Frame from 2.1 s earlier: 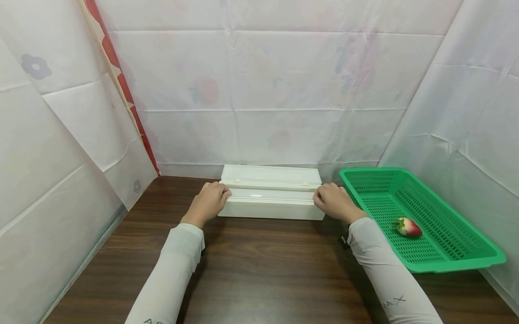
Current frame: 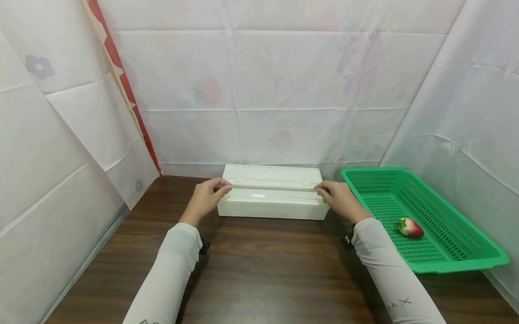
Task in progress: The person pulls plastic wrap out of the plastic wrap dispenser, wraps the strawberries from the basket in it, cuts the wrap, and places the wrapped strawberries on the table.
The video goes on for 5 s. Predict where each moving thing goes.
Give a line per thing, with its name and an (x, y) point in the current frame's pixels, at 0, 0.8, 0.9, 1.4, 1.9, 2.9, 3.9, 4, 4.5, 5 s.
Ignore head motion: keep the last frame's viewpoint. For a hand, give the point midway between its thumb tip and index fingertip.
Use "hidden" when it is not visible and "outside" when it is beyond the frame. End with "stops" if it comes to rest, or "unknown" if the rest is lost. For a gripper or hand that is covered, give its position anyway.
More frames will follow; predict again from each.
clear plastic wrap sheet: (273, 193) (274, 191) (274, 190) (274, 189) (274, 188) (274, 184) stops
left hand: (223, 188) (223, 183) (223, 183) (222, 181) (221, 178) (220, 174) (219, 169) (219, 169) (217, 166) (216, 164)
right hand: (310, 191) (312, 185) (312, 185) (312, 184) (314, 181) (316, 176) (320, 171) (321, 171) stops

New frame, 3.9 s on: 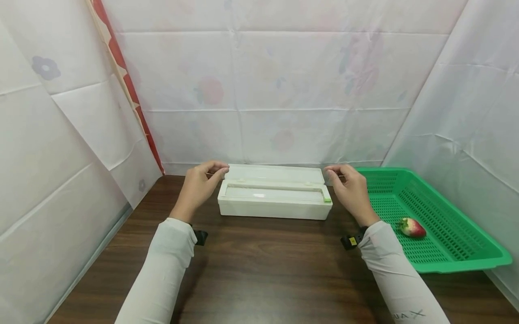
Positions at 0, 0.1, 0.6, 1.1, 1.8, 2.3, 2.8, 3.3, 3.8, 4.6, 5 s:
left hand: (221, 169) (221, 169) (219, 166) (218, 164) (217, 162) (217, 161) (216, 159) (215, 157) (214, 156) (213, 153) (212, 151)
right hand: (321, 171) (322, 171) (323, 169) (324, 168) (327, 166) (329, 166) (331, 164) (333, 162) (336, 161) (339, 157) (341, 156)

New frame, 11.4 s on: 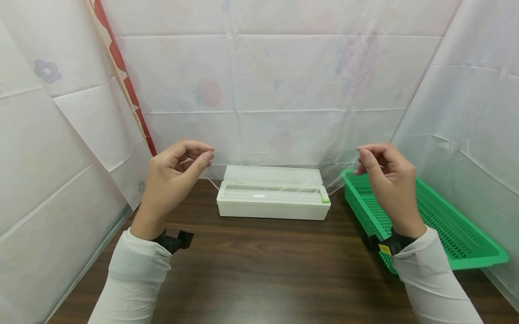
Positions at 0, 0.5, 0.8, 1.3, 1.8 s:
clear plastic wrap sheet: (281, 172) (280, 178) (280, 186) (280, 199) (276, 210)
left hand: (204, 154) (205, 163) (208, 167) (213, 178) (213, 190)
right hand: (355, 152) (356, 164) (353, 172) (348, 186) (340, 197)

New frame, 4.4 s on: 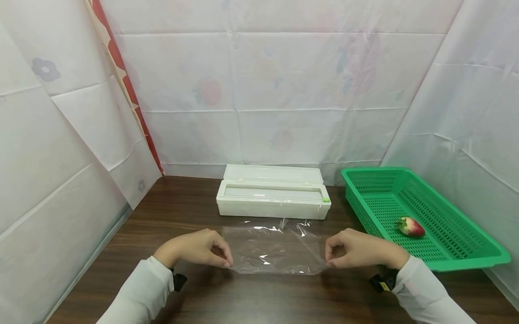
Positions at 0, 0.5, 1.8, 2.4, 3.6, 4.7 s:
clear plastic wrap sheet: (274, 245) (272, 249) (271, 257) (269, 257) (274, 248) (274, 248)
left hand: (221, 269) (219, 276) (225, 272) (228, 251) (225, 231) (236, 229)
right hand: (324, 267) (321, 272) (316, 282) (310, 254) (308, 237) (319, 223)

